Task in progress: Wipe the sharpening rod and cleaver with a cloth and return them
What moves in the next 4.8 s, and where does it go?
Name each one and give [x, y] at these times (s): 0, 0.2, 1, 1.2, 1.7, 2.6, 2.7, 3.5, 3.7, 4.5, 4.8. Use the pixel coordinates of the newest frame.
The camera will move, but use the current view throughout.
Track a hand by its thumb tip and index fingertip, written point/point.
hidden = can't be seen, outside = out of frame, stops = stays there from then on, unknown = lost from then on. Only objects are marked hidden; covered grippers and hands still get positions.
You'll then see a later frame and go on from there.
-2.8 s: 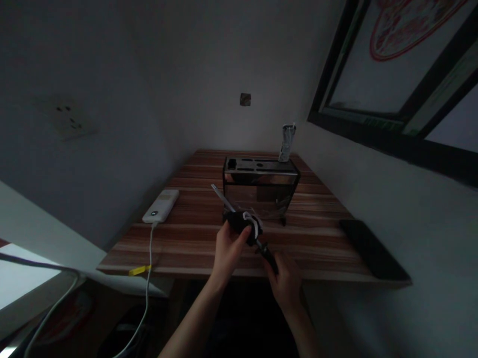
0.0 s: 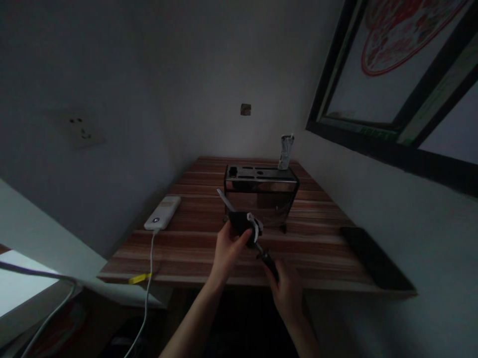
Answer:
sharpening rod with black handle: [249, 236] [247, 234] [246, 237] [247, 239] [242, 238] [244, 238] [244, 238] [243, 241] [242, 243] [250, 230] [253, 225]
black cloth with white trim: [246, 227] [251, 237] [250, 238] [239, 228] [212, 205] [243, 234] [251, 240] [237, 232] [226, 224] [232, 191] [245, 185]
left hand: [251, 229]/[246, 219] [258, 241]/[252, 228] [254, 240]/[248, 228] [243, 229]/[239, 222] [216, 206]/[214, 201] [248, 236]/[245, 228] [254, 243]/[250, 234] [242, 235]/[238, 227] [231, 226]/[227, 219] [237, 193]/[232, 186] [249, 190]/[244, 183]
right hand: [266, 265]/[268, 267] [267, 265]/[267, 265] [267, 266]/[268, 268] [265, 266]/[268, 268] [264, 267]/[267, 270] [266, 266]/[267, 270] [266, 267]/[266, 269] [264, 267]/[265, 269] [263, 268]/[267, 272] [262, 259]/[260, 255] [255, 251]/[258, 264]

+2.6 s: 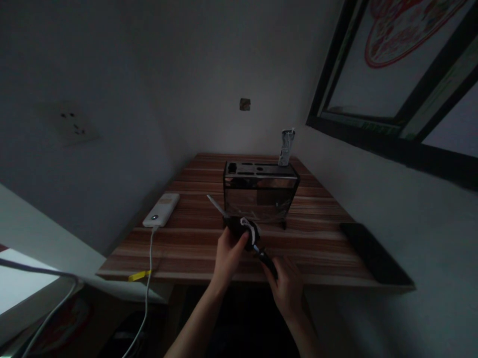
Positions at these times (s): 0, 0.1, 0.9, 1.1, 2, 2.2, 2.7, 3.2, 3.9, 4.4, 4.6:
sharpening rod with black handle: [244, 235] [244, 235] [243, 238] [242, 239] [250, 227] [253, 221] [260, 211] [255, 213] [255, 221] [260, 223] [261, 222]
black cloth with white trim: [243, 231] [251, 237] [237, 229] [226, 221] [231, 187] [245, 181] [273, 231] [269, 230] [250, 183] [258, 193] [264, 209]
left hand: [249, 233]/[245, 225] [255, 240]/[250, 230] [242, 232]/[238, 224] [230, 223]/[227, 215] [236, 189]/[231, 182] [249, 186]/[244, 178] [273, 238]/[272, 227] [272, 236]/[268, 230] [255, 189]/[247, 177] [261, 197]/[255, 191] [267, 213]/[262, 207]
right hand: [266, 263]/[267, 267] [267, 263]/[267, 265] [264, 264]/[266, 265] [263, 265]/[267, 268] [262, 256]/[260, 252] [256, 248]/[258, 261] [262, 253]/[259, 257] [262, 252]/[257, 254] stops

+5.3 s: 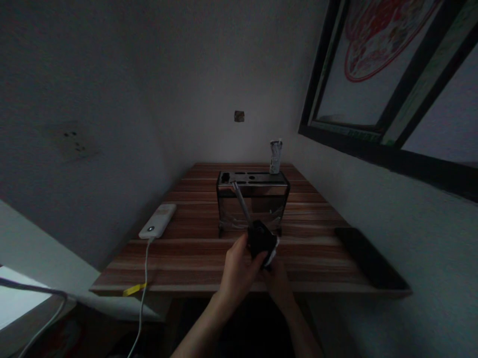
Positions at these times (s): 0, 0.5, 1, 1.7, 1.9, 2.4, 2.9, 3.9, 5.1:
sharpening rod with black handle: [249, 222] [246, 221] [248, 235] [248, 231] [250, 231] [252, 220] [247, 223] [247, 229] [238, 230]
black cloth with white trim: [261, 241] [257, 235] [239, 211] [233, 185] [241, 196] [262, 237] [259, 239] [230, 186] [252, 245]
left hand: [262, 252]/[258, 237] [256, 243]/[252, 233] [242, 216]/[236, 205] [233, 186]/[230, 183] [242, 196]/[237, 192] [265, 243]/[261, 235] [261, 247]/[258, 241] [231, 187]/[228, 185] [254, 254]/[251, 241]

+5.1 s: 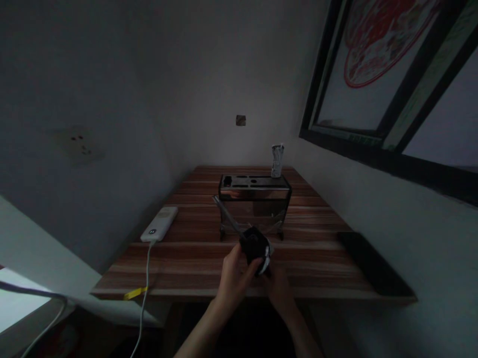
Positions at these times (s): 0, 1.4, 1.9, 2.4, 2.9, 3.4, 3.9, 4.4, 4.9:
sharpening rod with black handle: [240, 234] [238, 232] [230, 236] [237, 238] [253, 228] [249, 228] [251, 227] [246, 230] [244, 229]
black cloth with white trim: [255, 249] [209, 186] [187, 187] [207, 213] [241, 236] [253, 241] [259, 244] [255, 245] [253, 245]
left hand: [257, 258]/[254, 245] [208, 188]/[208, 186] [184, 184]/[187, 182] [207, 214]/[208, 210] [242, 240]/[241, 234] [254, 252]/[253, 240] [263, 253]/[260, 241] [260, 249]/[256, 235] [256, 244]/[254, 239]
right hand: [257, 269]/[251, 262] [251, 266]/[250, 265] [248, 269]/[249, 265] [251, 268]/[253, 264] [262, 262]/[260, 261] [262, 263]/[260, 254] stops

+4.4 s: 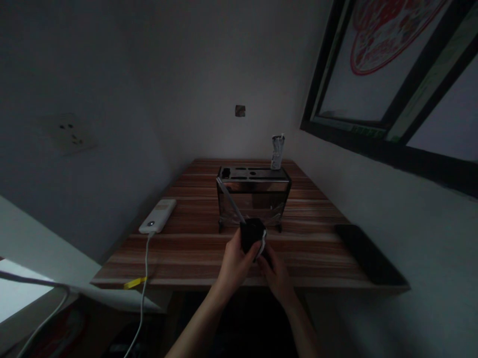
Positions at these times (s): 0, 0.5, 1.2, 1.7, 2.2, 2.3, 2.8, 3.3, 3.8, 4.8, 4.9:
black cloth with white trim: [253, 237] [251, 237] [239, 215] [229, 187] [241, 208] [246, 215] [255, 236] [253, 237] [249, 223] [238, 180] [239, 179]
left hand: [258, 241]/[254, 227] [254, 236]/[252, 231] [242, 211]/[240, 210] [229, 183]/[229, 184] [244, 205]/[243, 204] [248, 212]/[247, 211] [259, 239]/[256, 229] [259, 239]/[255, 229] [253, 224]/[249, 215] [242, 177]/[239, 176] [243, 176]/[240, 176]
right hand: [258, 256]/[253, 246] [258, 256]/[255, 245] [259, 255]/[254, 254] [258, 255]/[255, 254] [259, 254]/[255, 252] [259, 254]/[255, 251] [259, 255]/[256, 245] [258, 256]/[256, 244] [257, 254]/[254, 250] [259, 253]/[256, 255] [259, 253]/[256, 254]

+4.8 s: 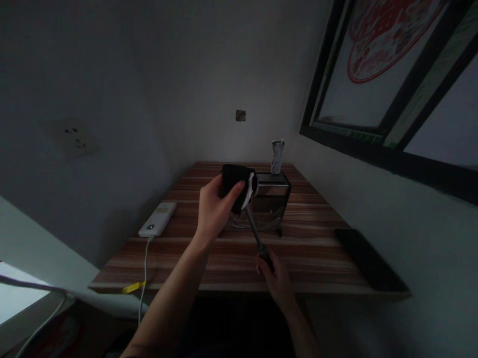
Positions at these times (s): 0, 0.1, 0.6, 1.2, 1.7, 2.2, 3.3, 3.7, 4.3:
black cloth with white trim: [239, 185] [240, 184] [249, 209] [261, 238] [258, 238] [249, 219] [241, 198] [257, 224] [262, 240]
left hand: [244, 182]/[240, 181] [244, 181]/[241, 181] [253, 207]/[251, 206] [264, 242]/[261, 231] [262, 241]/[258, 231] [254, 221]/[249, 213] [245, 196]/[242, 195] [260, 223]/[257, 217] [266, 245]/[263, 233]
right hand: [259, 258]/[256, 260] [259, 258]/[256, 258] [259, 258]/[256, 257] [261, 258]/[258, 250] [260, 258]/[257, 250] [260, 257]/[256, 253] [260, 259]/[258, 258] [261, 258]/[258, 255] [262, 259]/[259, 251]

